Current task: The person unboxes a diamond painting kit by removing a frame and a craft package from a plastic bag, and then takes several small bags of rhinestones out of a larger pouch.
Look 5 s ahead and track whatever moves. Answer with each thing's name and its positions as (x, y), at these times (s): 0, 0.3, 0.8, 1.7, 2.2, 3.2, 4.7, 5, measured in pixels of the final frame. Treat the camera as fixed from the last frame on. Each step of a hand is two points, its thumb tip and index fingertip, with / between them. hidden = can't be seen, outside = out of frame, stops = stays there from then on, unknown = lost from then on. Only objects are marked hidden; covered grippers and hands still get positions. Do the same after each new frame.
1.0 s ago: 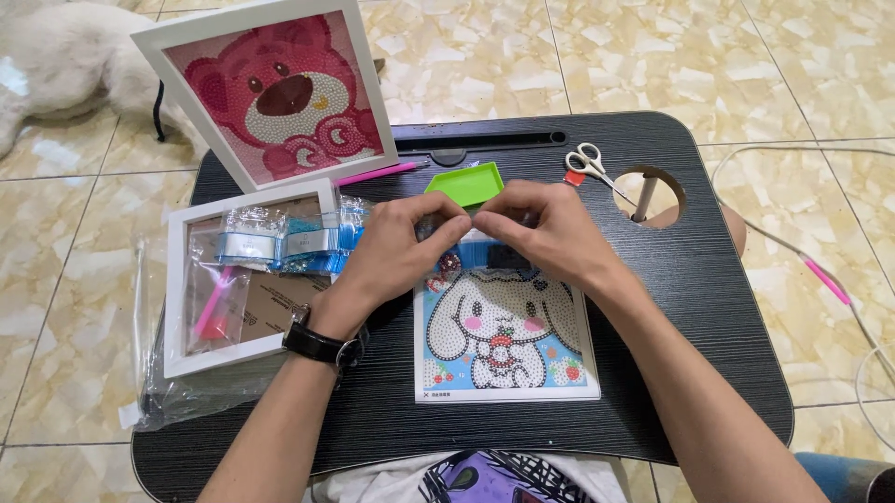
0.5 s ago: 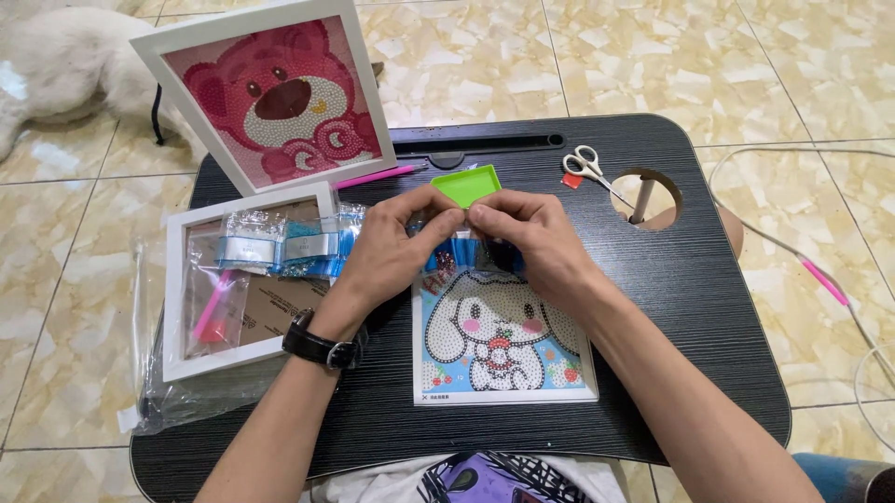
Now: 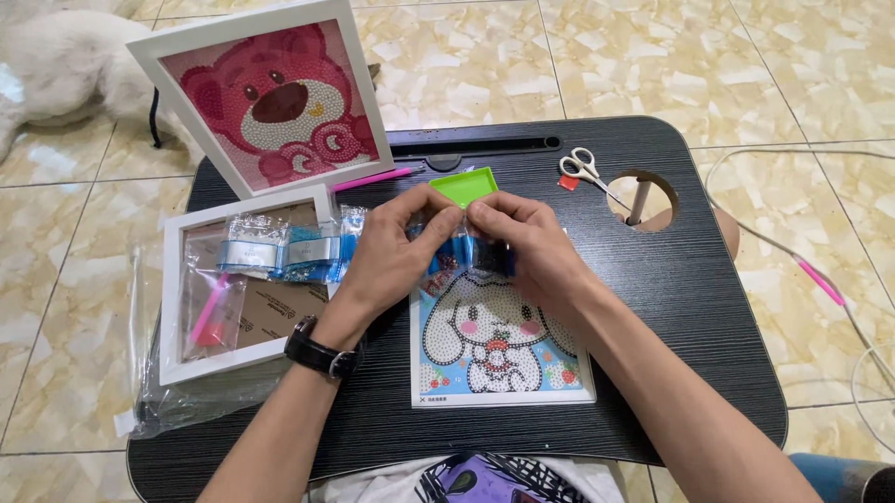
strip of blue rhinestone bags: (329, 251) (323, 247) (332, 250) (320, 246) (313, 238) (320, 241) (294, 250) (272, 243)
small bag of black rhinestones: (491, 256) (502, 263) (498, 257) hidden hidden (512, 256) (526, 244) (524, 242)
left hand: (458, 210)/(463, 219) (454, 220)/(462, 233) (463, 208)/(466, 223) (455, 211)/(459, 210) (460, 232)/(465, 239) (470, 233)/(474, 242) (440, 211)/(433, 208) (405, 201)/(404, 198)
right hand: (461, 210)/(454, 222) (468, 225)/(466, 232) (473, 207)/(469, 214) (475, 239)/(471, 240) (477, 242)/(469, 236) (486, 237)/(476, 228) (509, 213)/(510, 205) (510, 213)/(514, 206)

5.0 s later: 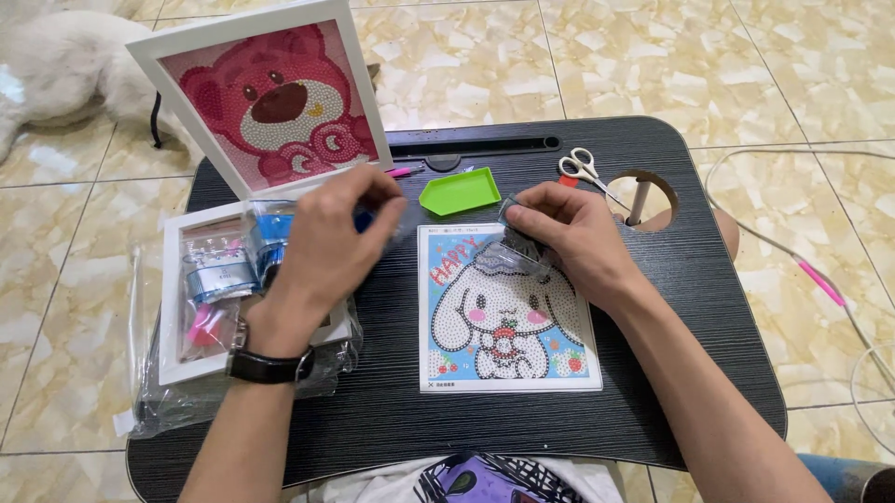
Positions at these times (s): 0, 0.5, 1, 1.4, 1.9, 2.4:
strip of blue rhinestone bags: (270, 245) (260, 247) (267, 243) (270, 240) (242, 250) (210, 266)
left hand: (403, 203)/(403, 200) (366, 204)/(385, 208) (397, 222)/(400, 210) (399, 230)/(398, 213) (340, 224)/(352, 221) (330, 224)/(320, 239)

